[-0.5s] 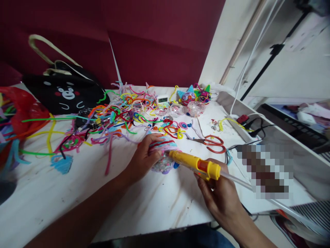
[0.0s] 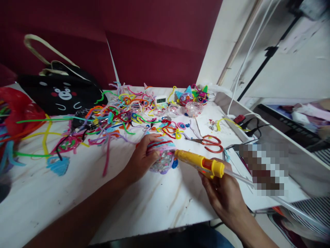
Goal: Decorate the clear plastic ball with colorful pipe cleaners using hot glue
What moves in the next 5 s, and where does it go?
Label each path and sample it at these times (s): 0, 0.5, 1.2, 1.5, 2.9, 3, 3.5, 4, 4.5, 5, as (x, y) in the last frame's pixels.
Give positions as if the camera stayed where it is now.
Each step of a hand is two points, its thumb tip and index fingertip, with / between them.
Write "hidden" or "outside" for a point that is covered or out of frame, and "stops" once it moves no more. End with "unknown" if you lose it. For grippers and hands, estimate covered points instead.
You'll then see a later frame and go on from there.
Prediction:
yellow hot glue gun: (202, 165) (202, 163) (200, 164) (194, 166) (196, 164) (195, 165) (197, 164) (206, 165) (191, 171) (192, 175)
right hand: (203, 175)/(203, 166) (206, 175)/(205, 164) (202, 176)/(201, 166) (198, 177)/(196, 166) (202, 177)/(200, 167) (200, 177)/(199, 168) (201, 177)/(201, 167) (210, 182)/(214, 179) (200, 173)/(197, 170) (175, 160)/(172, 160)

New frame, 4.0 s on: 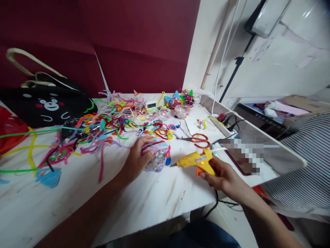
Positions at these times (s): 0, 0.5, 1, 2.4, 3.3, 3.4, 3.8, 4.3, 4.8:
yellow hot glue gun: (197, 161) (185, 168) (186, 171) stops
right hand: (199, 172)/(202, 170) (191, 167)/(189, 165) (168, 157)/(165, 157) (162, 151)/(161, 155) (168, 151)/(168, 152) (168, 151)/(168, 153) (169, 152)/(169, 155) (170, 152)/(171, 153) (171, 152)/(171, 152)

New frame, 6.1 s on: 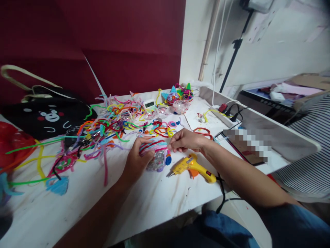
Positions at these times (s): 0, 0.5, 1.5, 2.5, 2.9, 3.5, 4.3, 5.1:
clear plastic ball decorated with pipe cleaners: (155, 155) (154, 154) (154, 155) (151, 156) (149, 157) (146, 157) (144, 157) (143, 158)
yellow hot glue gun: (190, 166) (190, 166) (190, 166) (190, 166) (190, 166) (190, 166) (190, 166) (189, 146)
left hand: (154, 150)/(150, 144) (151, 148)/(148, 144) (151, 150)/(147, 144) (146, 152)/(149, 142) (149, 150)/(148, 143) (147, 150)/(144, 143) (143, 150)/(144, 139) (144, 150)/(144, 141)
right hand: (169, 152)/(171, 151) (164, 152)/(170, 148) (164, 151)/(169, 148) (162, 151)/(166, 145) (160, 151)/(164, 146) (158, 149)/(165, 144) (199, 173)/(200, 171) (191, 159)/(195, 153)

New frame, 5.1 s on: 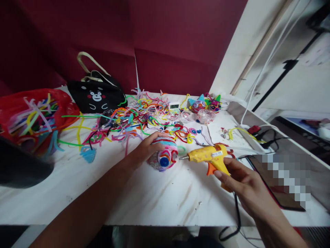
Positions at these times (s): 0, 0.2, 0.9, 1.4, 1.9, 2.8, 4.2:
yellow hot glue gun: (212, 157) (210, 155) (199, 153) (199, 154) (199, 155) (208, 157) (200, 176)
right hand: (215, 171)/(217, 166) (205, 166)/(210, 157) (196, 165)/(203, 155) (197, 167)/(201, 158) (197, 168)/(201, 162) (205, 167)/(207, 165) (172, 149)/(175, 151)

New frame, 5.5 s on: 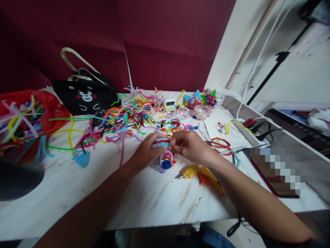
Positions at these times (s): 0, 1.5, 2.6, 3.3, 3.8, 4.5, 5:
yellow hot glue gun: (200, 174) (200, 174) (201, 172) (205, 162) (209, 142) (201, 145) (199, 145)
left hand: (166, 149)/(167, 139) (159, 145)/(166, 135) (162, 148)/(167, 135) (162, 147)/(167, 135) (163, 149)/(168, 136) stops
right hand: (172, 149)/(171, 149) (171, 147)/(175, 145) (202, 165)/(200, 165) (218, 175)/(214, 166) (211, 156)/(219, 150) (205, 157)/(204, 150) (205, 156)/(202, 156)

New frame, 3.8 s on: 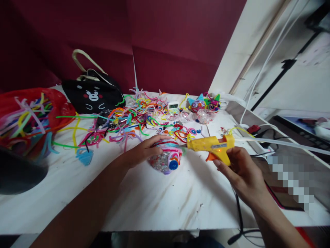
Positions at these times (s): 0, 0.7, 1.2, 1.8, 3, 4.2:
yellow hot glue gun: (213, 147) (205, 149) (203, 149) (202, 148) (203, 148) (207, 145)
left hand: (165, 151)/(171, 139) (165, 152)/(171, 140) (165, 152)/(171, 140) (165, 152)/(170, 140) (164, 152)/(167, 147) (167, 151)/(168, 152)
right hand: (214, 161)/(223, 156) (209, 162)/(207, 154) (208, 161)/(205, 161) (208, 159)/(205, 158) (209, 158)/(206, 158) (209, 156)/(206, 152)

